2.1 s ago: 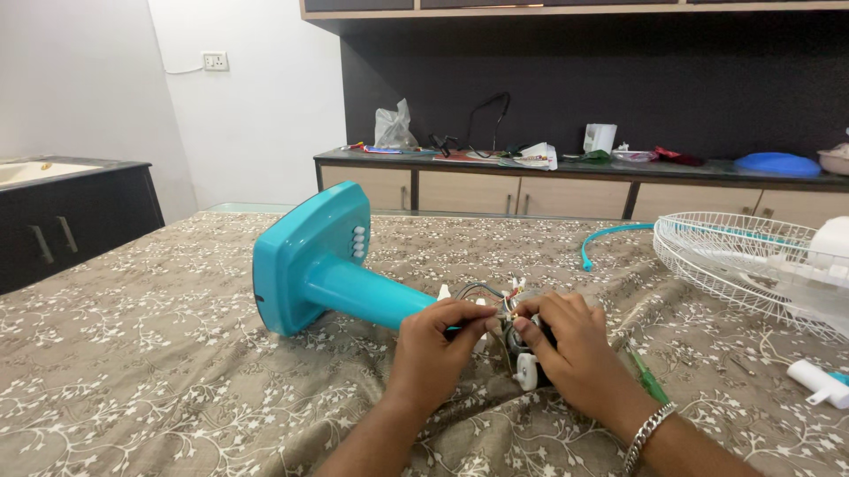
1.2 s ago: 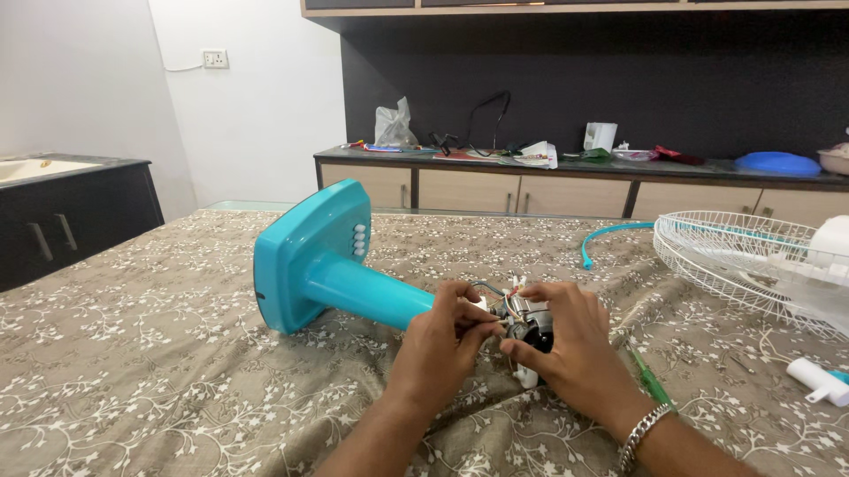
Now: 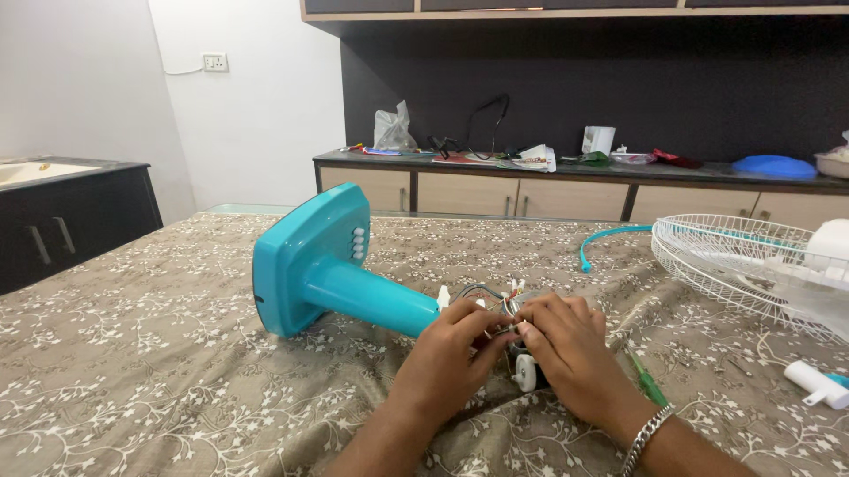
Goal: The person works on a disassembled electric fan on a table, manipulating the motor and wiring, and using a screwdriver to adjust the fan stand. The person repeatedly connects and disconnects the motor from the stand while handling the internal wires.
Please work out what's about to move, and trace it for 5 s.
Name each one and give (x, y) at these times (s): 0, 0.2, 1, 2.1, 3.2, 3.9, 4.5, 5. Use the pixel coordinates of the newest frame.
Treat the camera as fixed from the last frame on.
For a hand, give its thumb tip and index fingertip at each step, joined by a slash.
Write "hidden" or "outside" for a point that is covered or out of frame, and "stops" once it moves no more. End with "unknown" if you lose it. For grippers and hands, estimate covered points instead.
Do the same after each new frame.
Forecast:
black and silver fan motor with wires: (527, 350) (525, 351) (522, 306) stops
long metal bolt: hidden hidden (560, 258) hidden (605, 246) (599, 306) (516, 356) (515, 316)
left hand: (509, 339)/(509, 322) (506, 330)/(503, 316) (506, 278)/(493, 288) (417, 285)/(420, 282) (557, 307)/(536, 313) (502, 400)/(484, 406) (512, 366)/(509, 351) (514, 325)/(513, 317)
right hand: (526, 328)/(518, 322) (526, 329)/(520, 323) (581, 260)/(559, 261) (568, 299)/(547, 280) (602, 252)/(600, 258) (611, 317)/(596, 324) (533, 360)/(523, 354) (534, 321)/(523, 315)

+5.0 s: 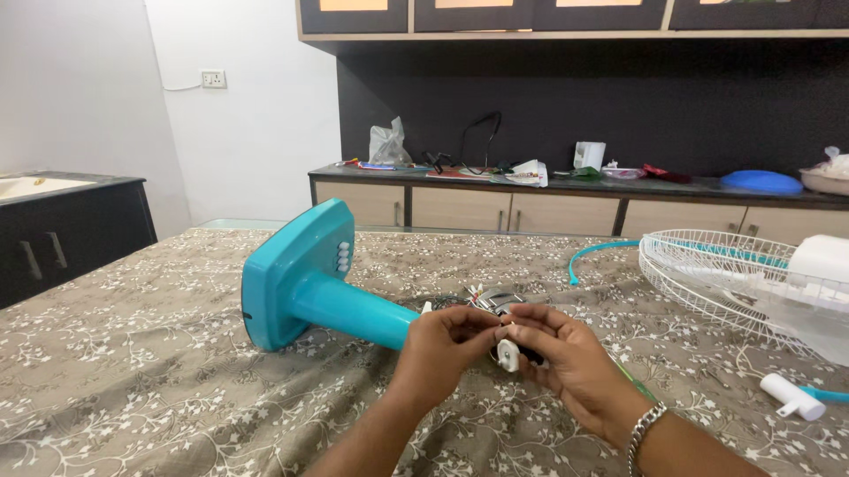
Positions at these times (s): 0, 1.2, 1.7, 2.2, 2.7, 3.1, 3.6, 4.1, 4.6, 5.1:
long metal bolt: (503, 326) (498, 350) stops
left hand: (501, 335)/(500, 328) (497, 356)/(488, 340) (495, 355)/(487, 359) (494, 349)/(488, 372) (495, 345)/(480, 376) (493, 344)/(479, 380) (499, 360)/(486, 361) (494, 347)/(481, 373) (493, 349)/(480, 376) (494, 356)/(481, 360)
right hand: (520, 330)/(511, 325) (513, 351)/(501, 349) (513, 365)/(500, 355) stops

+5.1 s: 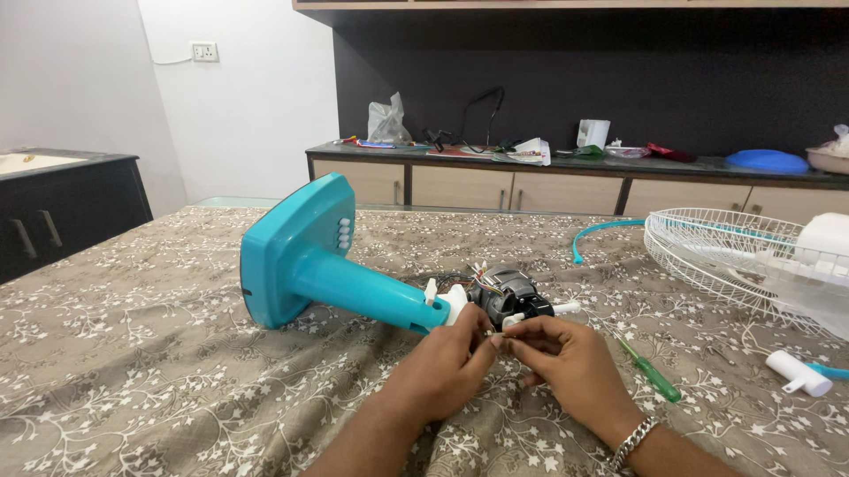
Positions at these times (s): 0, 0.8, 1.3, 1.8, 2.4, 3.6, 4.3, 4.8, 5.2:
long metal bolt: (499, 334) (500, 336) (498, 336) (500, 335) (495, 334) (550, 312) (603, 333) (523, 338) (455, 342)
left hand: (496, 337)/(482, 341) (495, 331)/(486, 339) (490, 325)/(484, 348) (489, 327)/(481, 342) (484, 321)/(480, 340) (472, 297)/(466, 305) (395, 285)/(412, 319) (421, 292)/(421, 303) (426, 295)/(427, 302)
right hand: (513, 345)/(506, 334) (515, 344)/(505, 333) (514, 347)/(506, 335) (515, 344)/(507, 333) (515, 343)/(507, 330) (554, 311)/(575, 328) (600, 360)/(627, 361) (526, 329)/(515, 356) (461, 356)/(454, 369)

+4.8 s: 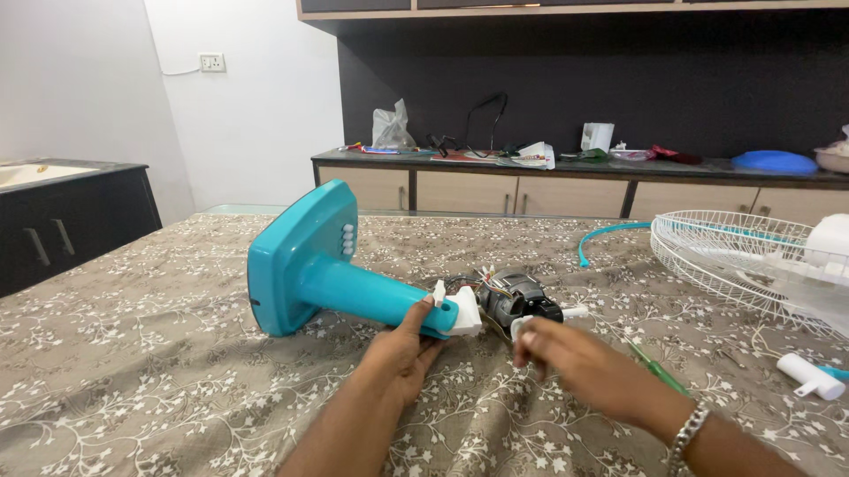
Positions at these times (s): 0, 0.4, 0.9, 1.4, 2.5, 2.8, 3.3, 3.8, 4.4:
teal fan stand with base: (326, 281) (314, 287) (308, 291) (318, 282) (313, 278) (313, 283) (314, 285) (326, 276) (328, 277)
black and silver fan motor with wires: (521, 303) (521, 303) (521, 303) (529, 322) (532, 331) (529, 327) stops
long metal bolt: (529, 345) (461, 349) (465, 343) hidden hidden hidden hidden (441, 338) (440, 337)
left hand: (427, 299)/(427, 310) (432, 302)/(433, 309) (428, 300)/(438, 308) stops
right hand: (532, 337)/(522, 364) (467, 364)/(461, 376) (469, 355)/(458, 363) (526, 306)/(560, 311) (523, 315)/(569, 309) (558, 299)/(555, 292) (449, 367)/(431, 371) (443, 351)/(431, 354) (443, 348)/(433, 355)

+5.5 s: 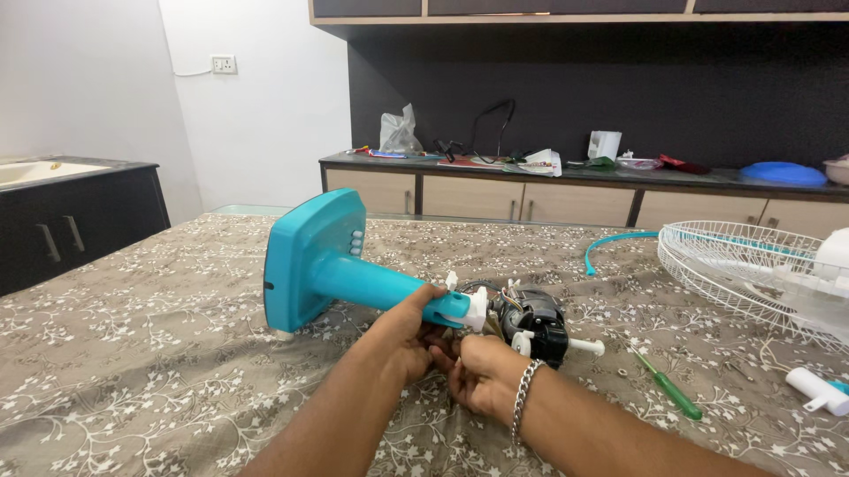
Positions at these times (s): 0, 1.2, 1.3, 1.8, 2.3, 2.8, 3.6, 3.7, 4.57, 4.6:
teal fan stand with base: (334, 274) (332, 279) (332, 279) (331, 281) (332, 280) (331, 283) (318, 292) stops
small metal nut: (622, 372) (622, 372) (622, 372) (619, 373) (617, 374) (614, 375) (609, 358) (607, 329) hidden hidden
left hand: (441, 285)/(445, 306) (438, 291)/(447, 315) (440, 290)/(449, 315) (437, 292)/(447, 315) (437, 290)/(445, 309) (437, 293)/(445, 309) (440, 308)/(443, 309) stops
right hand: (455, 351)/(441, 341) (453, 341)/(446, 338) (454, 339)/(448, 334) (508, 319)/(507, 334) (608, 373)/(608, 366) (614, 378)/(623, 375) (610, 360)/(623, 365) (604, 334)/(614, 340) (469, 302)/(464, 291) (469, 301)/(465, 291)

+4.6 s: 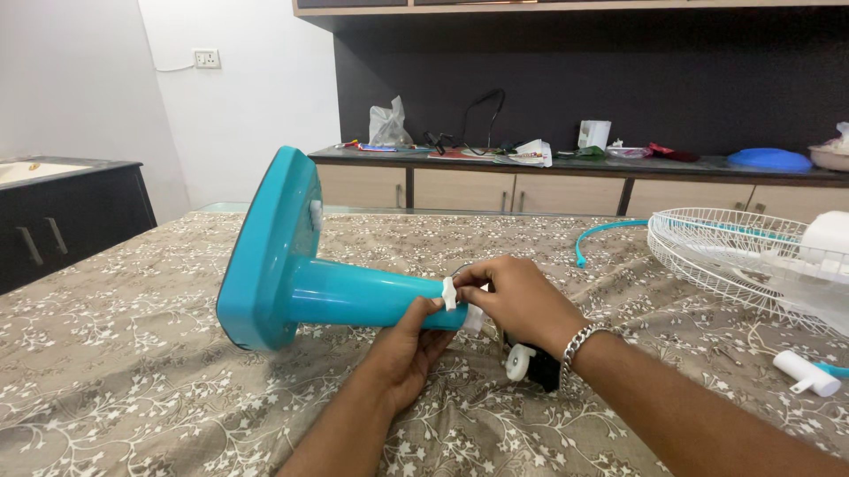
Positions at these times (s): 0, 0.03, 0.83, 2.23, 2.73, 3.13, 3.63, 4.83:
right hand: (463, 294)/(458, 283) (463, 293)/(458, 283) (462, 306)/(466, 299) (463, 310)/(465, 299) (462, 307)/(468, 300) (464, 307)/(463, 294) (460, 314)/(476, 295) (469, 307)/(465, 294)

